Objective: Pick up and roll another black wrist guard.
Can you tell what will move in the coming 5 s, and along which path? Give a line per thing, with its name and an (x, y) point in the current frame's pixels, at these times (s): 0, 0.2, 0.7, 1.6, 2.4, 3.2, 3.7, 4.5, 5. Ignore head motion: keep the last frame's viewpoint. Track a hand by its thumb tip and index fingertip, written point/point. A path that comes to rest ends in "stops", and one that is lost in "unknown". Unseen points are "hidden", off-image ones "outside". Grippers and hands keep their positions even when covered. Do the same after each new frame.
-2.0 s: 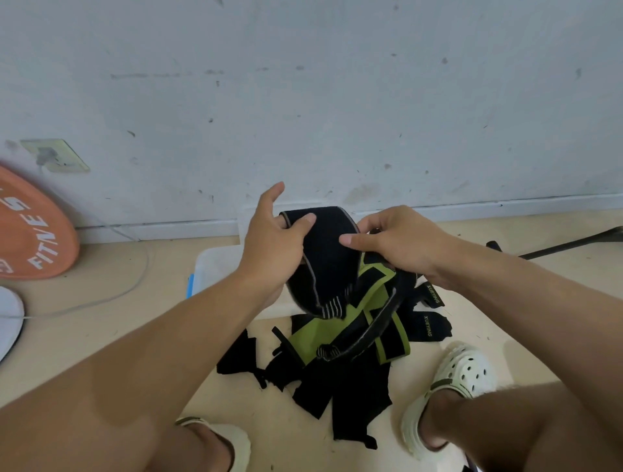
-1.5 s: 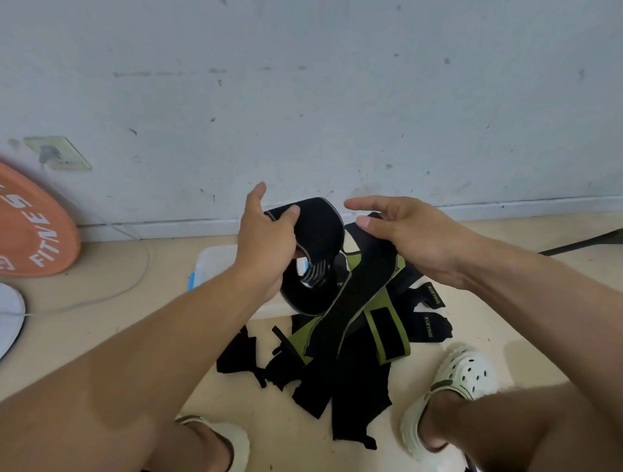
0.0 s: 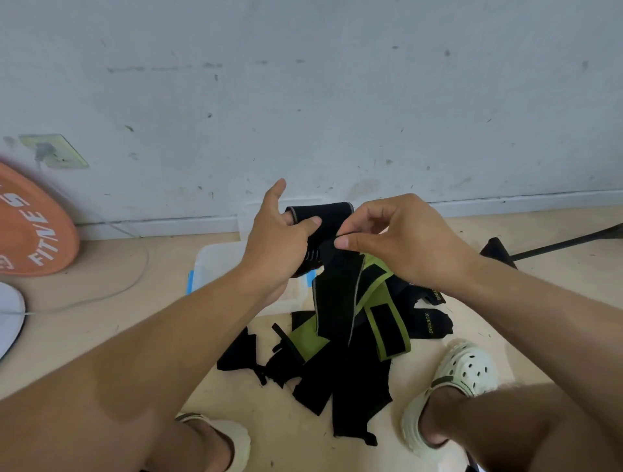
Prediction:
black wrist wrap with grey trim and stripes: (334, 261) (340, 262) (342, 265) (328, 270) (321, 315) (364, 270) (346, 250) (328, 251) (328, 260)
left hand: (315, 218)/(283, 178) (322, 222)/(294, 179) (324, 209)/(305, 182) (353, 227)/(303, 186) (316, 190)/(332, 188) (361, 229)/(355, 235) (318, 202)/(310, 203) (275, 187)/(268, 181) (264, 186)/(259, 179)
right hand: (335, 239)/(340, 239) (343, 225)/(347, 222) (344, 223)/(352, 221) (338, 241)/(360, 264) (349, 305)/(360, 298) (359, 216)/(350, 216) (349, 241)/(351, 238) (360, 268)/(346, 269) (351, 262)/(357, 279)

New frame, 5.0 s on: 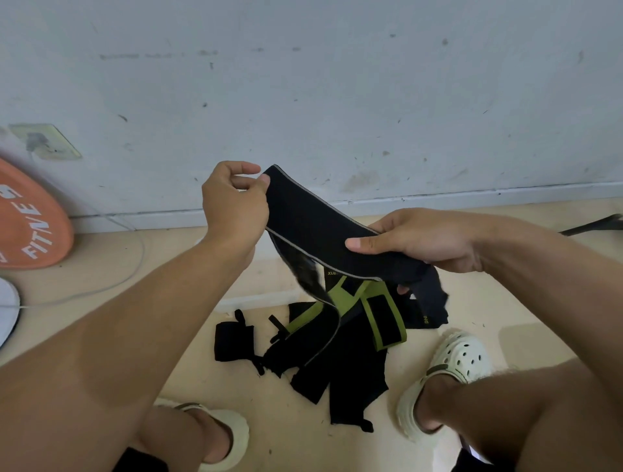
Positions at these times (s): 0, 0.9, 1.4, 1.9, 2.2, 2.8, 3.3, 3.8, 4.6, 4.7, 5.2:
black wrist wrap with grey trim and stripes: (326, 248) (352, 251) (343, 249) (347, 258) (353, 257) (347, 257) (338, 269) (335, 262) (322, 249) (326, 251) (331, 250)
left hand: (261, 175)/(256, 168) (352, 218)/(360, 199) (339, 207)/(349, 218) (343, 221)/(360, 216) (345, 225)/(360, 218) (349, 221)/(357, 220) (338, 219)/(344, 209) (320, 200)/(332, 205) (324, 211)/(324, 200) (326, 212)/(326, 204) (325, 199)/(333, 213)
right hand: (348, 249)/(354, 267) (366, 208)/(358, 187) (371, 185)/(358, 189) (362, 212)/(373, 206) (361, 215)/(370, 203) (359, 216)/(365, 207) (356, 232)/(343, 193) (334, 217)/(336, 199) (329, 225)/(330, 204) (333, 225)/(333, 204) (334, 218)/(341, 207)

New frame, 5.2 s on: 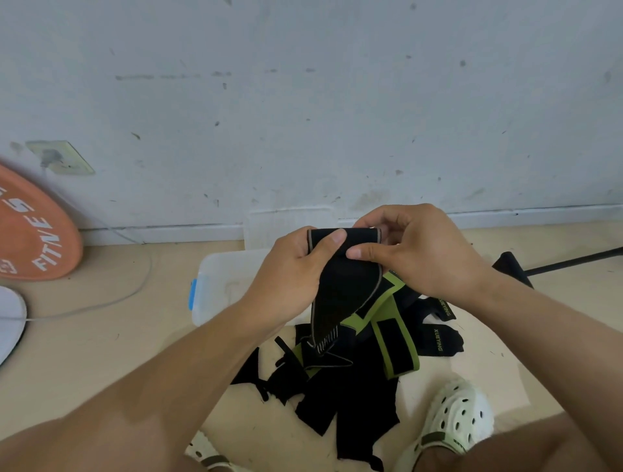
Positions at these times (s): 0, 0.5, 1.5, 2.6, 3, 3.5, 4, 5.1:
black wrist wrap with grey trim and stripes: (344, 282) (338, 275) (349, 282) (351, 282) (348, 272) (357, 272) (353, 271) (351, 265)
left hand: (338, 227)/(346, 241) (334, 241)/(338, 225) (350, 230)/(351, 231) (349, 226)/(344, 233) (351, 241)/(346, 228) (350, 223)/(358, 229) (344, 237)/(336, 207) (342, 236)/(343, 215)
right hand: (348, 249)/(355, 237) (351, 242)/(360, 234) (358, 251)/(367, 237) (354, 253)/(354, 230) (365, 249)/(358, 221) (368, 242)/(372, 223) (363, 239)/(356, 215) (365, 241)/(357, 210)

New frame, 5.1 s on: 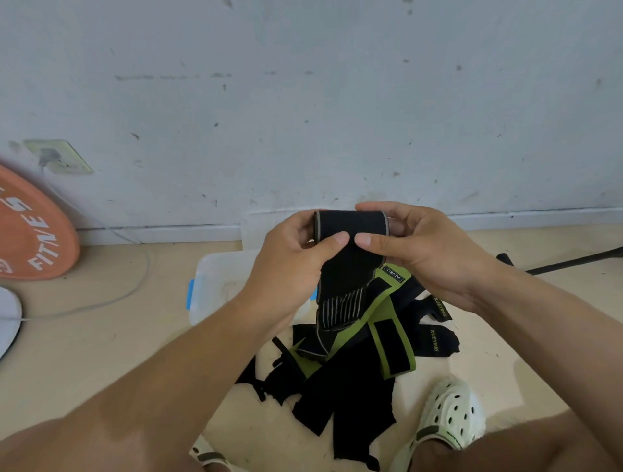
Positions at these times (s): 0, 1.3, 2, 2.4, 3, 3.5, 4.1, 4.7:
black wrist wrap with grey trim and stripes: (349, 265) (354, 266) (348, 278) (350, 283) (346, 280) (347, 264) stops
left hand: (340, 236)/(341, 215) (336, 230)/(350, 231) (328, 222)/(338, 229) (329, 232)/(331, 258) (326, 215)/(319, 257) (330, 210)/(337, 226) (340, 240)/(335, 217) (338, 219)/(343, 227)
right hand: (363, 240)/(355, 211) (366, 241)/(361, 218) (353, 238)/(356, 216) (350, 235)/(349, 253) (342, 235)/(335, 240) (357, 230)/(351, 213) (358, 235)/(348, 230) (358, 243)/(360, 216)

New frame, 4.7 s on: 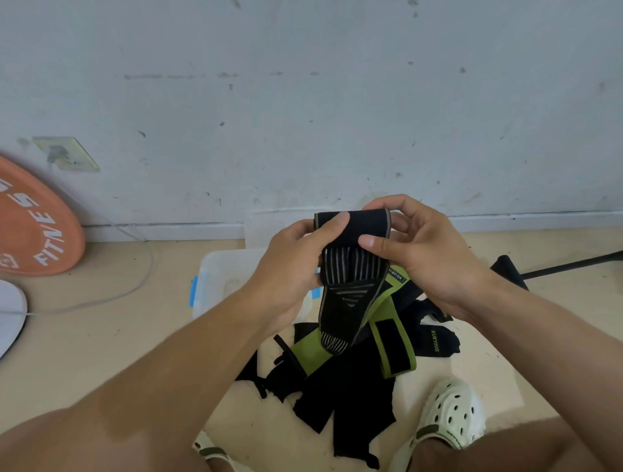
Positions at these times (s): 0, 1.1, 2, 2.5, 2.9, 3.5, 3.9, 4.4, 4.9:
black wrist wrap with grey trim and stripes: (351, 265) (358, 265) (357, 265) (364, 269) (363, 268) (351, 289) (346, 286) (353, 284) (352, 265)
left hand: (343, 217)/(348, 225) (350, 247)/(343, 221) (350, 252)/(347, 223) (358, 255)/(356, 226) (356, 246)/(359, 236) (363, 250)/(336, 282) (355, 247)/(326, 272) (358, 249)/(329, 271) (348, 236)/(333, 210)
right hand: (362, 241)/(364, 214) (362, 244)/(361, 219) (375, 246)/(360, 214) (371, 268)/(362, 220) (363, 267)/(362, 232) (344, 284)/(350, 237) (359, 328)/(344, 240) (362, 312)/(356, 251) (373, 295)/(357, 218)

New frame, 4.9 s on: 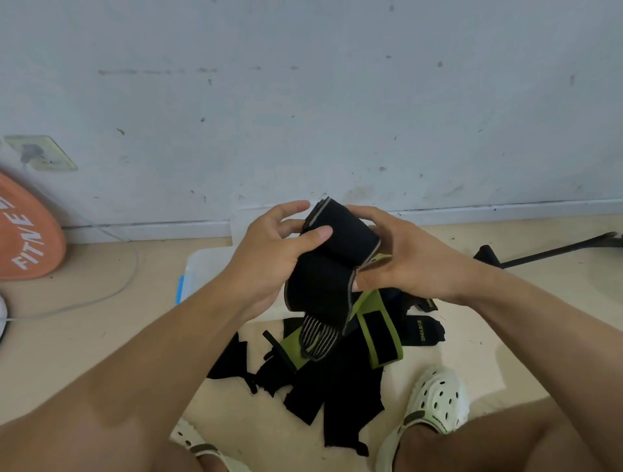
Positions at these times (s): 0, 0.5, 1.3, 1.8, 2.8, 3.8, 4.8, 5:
black wrist wrap with grey trim and stripes: (333, 258) (343, 248) (337, 264) (347, 257) (353, 247) (345, 262) (335, 261) (340, 254)
left hand: (328, 229)/(313, 204) (339, 237)/(333, 221) (331, 225)/(335, 219) (334, 222)/(332, 217) (339, 216)/(340, 234) (338, 239)/(337, 220) (327, 230)/(326, 214) (334, 240)/(329, 213)
right hand: (353, 286)/(337, 211) (349, 247)/(347, 223) (335, 253)/(335, 222) (344, 250)/(344, 206) (357, 244)/(354, 205) (348, 234)/(348, 214) (347, 235)/(345, 209) (351, 230)/(338, 225)

